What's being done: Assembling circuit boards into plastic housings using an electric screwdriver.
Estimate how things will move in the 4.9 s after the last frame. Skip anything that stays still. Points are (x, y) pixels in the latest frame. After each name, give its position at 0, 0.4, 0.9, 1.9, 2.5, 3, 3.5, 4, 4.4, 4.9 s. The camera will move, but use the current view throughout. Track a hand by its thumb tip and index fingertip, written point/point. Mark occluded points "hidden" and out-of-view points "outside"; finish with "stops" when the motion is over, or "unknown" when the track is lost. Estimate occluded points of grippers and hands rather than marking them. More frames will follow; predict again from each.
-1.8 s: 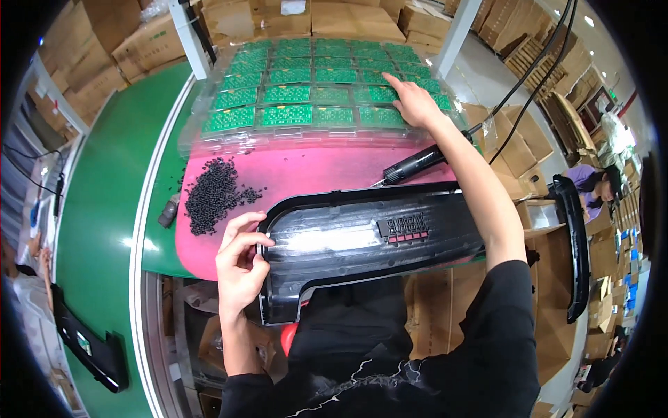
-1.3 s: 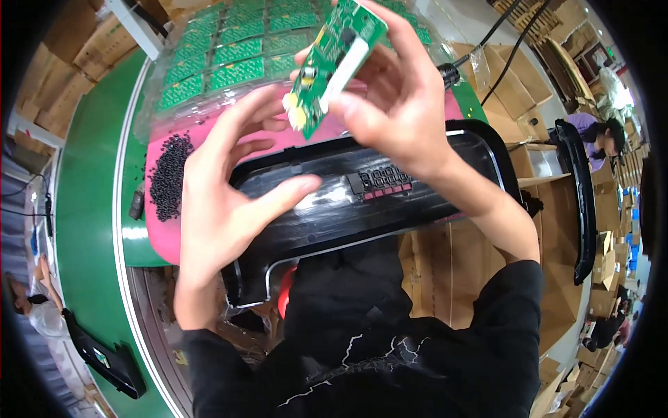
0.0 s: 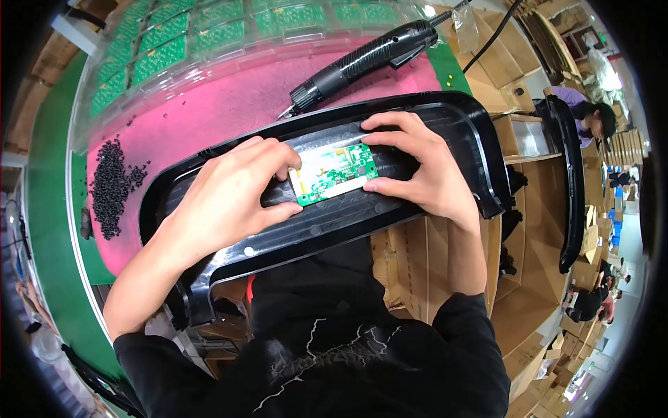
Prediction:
green circuit board: (333, 172) (332, 173) (335, 172) (335, 172) (324, 183) stops
black electric screwdriver: (363, 63) (363, 63) (363, 63) (388, 26) (459, 179) (491, 307) (462, 379) (528, 245) (485, 98) (453, 70)
left hand: (289, 207)/(290, 167) (289, 207)/(288, 168) (286, 206)/(290, 165) (290, 177)/(282, 155) (294, 198)/(292, 178) (292, 186)/(289, 175) (298, 212)/(292, 199) (273, 168)/(276, 159) (300, 209)/(291, 190) (292, 206)/(280, 192)
right hand: (374, 187)/(370, 140) (373, 187)/(370, 143) (374, 187)/(371, 139) outside (625, 174)/(517, 60) (622, 317)/(610, 200) unknown

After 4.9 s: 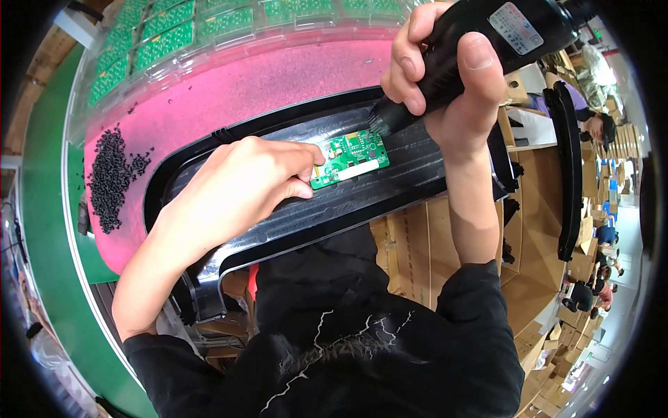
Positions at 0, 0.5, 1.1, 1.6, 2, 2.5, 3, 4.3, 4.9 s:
black electric screwdriver: (470, 54) (472, 166) (433, 82) (372, 43) (423, 115) (480, 186) (458, 201) (438, 203) (528, 154)
left hand: (304, 190)/(291, 176) (320, 179)/(310, 162) (295, 115)/(279, 132) (291, 121)/(275, 120) (304, 161)/(296, 152) (310, 164)/(312, 161) (306, 175)/(314, 160) (313, 177)/(317, 162) (310, 183)/(317, 160)
right hand: (465, 42)/(413, 33) (628, 216)/(574, 111) (520, 91)/(377, 38) (364, 49)/(295, 49) (596, 143)/(445, 33) (630, 255)/(595, 121) unknown

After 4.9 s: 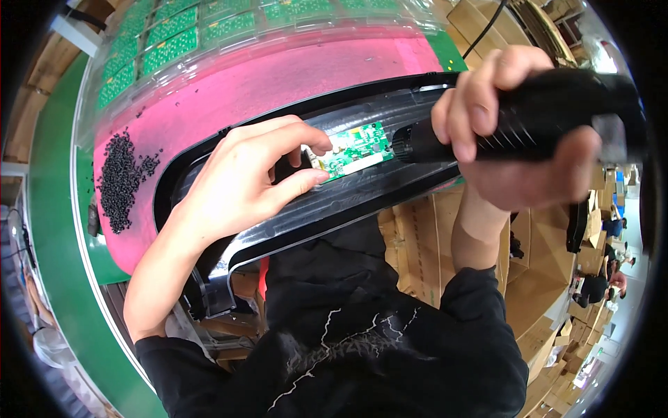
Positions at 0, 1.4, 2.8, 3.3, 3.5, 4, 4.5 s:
black plastic housing: (329, 180) (322, 157) (85, 370) stops
black plastic housing: hidden hidden (383, 146) (295, 161) (301, 167) (301, 172) (296, 181)
green circuit board: (353, 150) (349, 147) (82, 369) stops
green circuit board: (169, 51) (169, 51) (169, 51) (169, 51) (173, 54) (138, 54) (304, 106)
black electric screwdriver: (511, 123) (370, 37) stops
left hand: (314, 176)/(320, 154) (186, 274)/(239, 247) (163, 221)/(161, 193) (177, 235)/(142, 204) (178, 243)/(146, 201) (169, 222)/(131, 188) (266, 164)/(262, 89)
right hand: (605, 185)/(506, 70) (418, 23)/(414, 13) (494, 188)/(506, 187) (224, 70)/(211, 61) (192, 53)/(186, 38) (147, 79)/(126, 16) (349, 132)/(347, 48)

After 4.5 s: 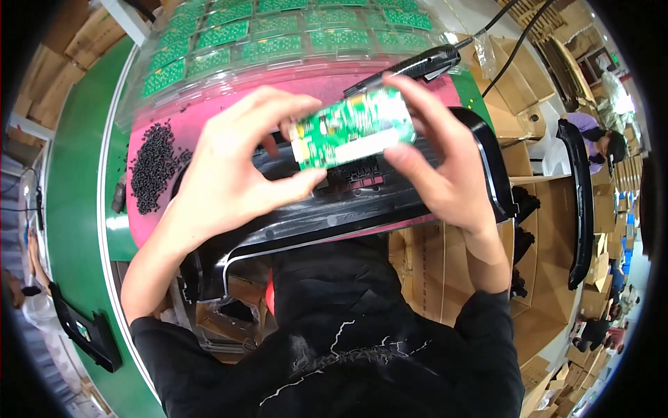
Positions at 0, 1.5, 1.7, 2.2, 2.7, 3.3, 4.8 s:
green circuit board: (352, 129) (351, 174) stops
black electric screwdriver: (409, 71) (409, 71) (409, 71) (383, 41) (452, 97) (485, 145) (469, 90)
left hand: (308, 174)/(316, 108) (289, 167)/(282, 137) (186, 150)/(187, 129) (185, 152)/(187, 141) (312, 155)/(316, 137) (322, 174)/(324, 160) (317, 189)/(323, 179)
right hand: (385, 156)/(391, 84) (418, 172)/(423, 107) (470, 89)/(479, 57) (389, 8)/(384, 6) (547, 65)/(480, 26) (610, 159)/(529, 65) (479, 52)/(437, 54)

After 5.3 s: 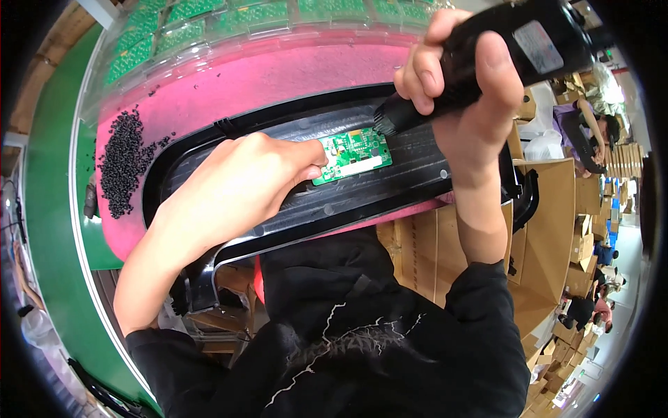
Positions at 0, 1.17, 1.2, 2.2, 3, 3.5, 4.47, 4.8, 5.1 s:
black electric screwdriver: (480, 65) (482, 135) (481, 129) (469, 101) (492, 142) (454, 108) (445, 139) (424, 140) (424, 109)
left hand: (305, 174)/(312, 161) (307, 147)/(308, 133) (305, 144)/(305, 131) (302, 153)/(294, 142) (311, 157)/(310, 143) (302, 124)/(282, 128) (302, 129)/(297, 116) (312, 132)/(303, 119) (312, 144)/(297, 140)
right hand: (482, 41)/(431, 34) (639, 237)/(554, 79) (640, 228)/(535, 65) (615, 145)/(477, 29) (622, 224)/(590, 120) (501, 178)/(346, 97) (471, 280)/(356, 123) (450, 276)/(348, 115) (430, 183)/(336, 110)

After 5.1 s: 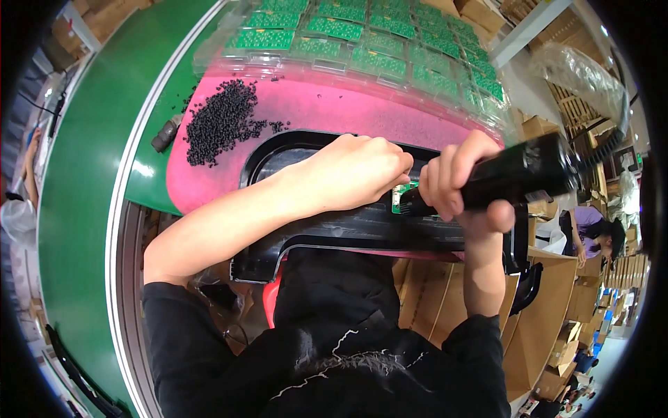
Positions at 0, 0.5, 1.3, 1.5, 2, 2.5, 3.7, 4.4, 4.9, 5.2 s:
black plastic housing: (384, 207) (384, 207) (384, 207) (384, 207) (384, 207) (384, 207) (412, 206) (426, 229) (93, 137) hidden
green circuit board: (409, 195) (409, 195) (409, 195) (409, 195) (409, 195) (409, 195) (428, 202) (450, 225) (91, 143) hidden
black electric screwdriver: (496, 180) (520, 205) (543, 201) (537, 198) (530, 186) (513, 169) (475, 127) stops
left hand: (403, 181)/(391, 174) (403, 202)/(402, 188) (157, 123)/(194, 106) (121, 227)/(139, 239) (273, 262)/(272, 261) (287, 239)/(287, 239) (216, 259)/(233, 285) (180, 255)/(219, 252) (104, 283)/(95, 269) (72, 268)/(68, 247)
right hand: (510, 203)/(460, 162) (581, 229)/(534, 167) (567, 210)/(528, 169) (556, 199)/(519, 162) (549, 195)/(513, 169) (549, 144)/(535, 139) (262, 329)/(250, 328) (310, 254)/(298, 262) (295, 264)/(285, 260) (418, 304)/(412, 307)

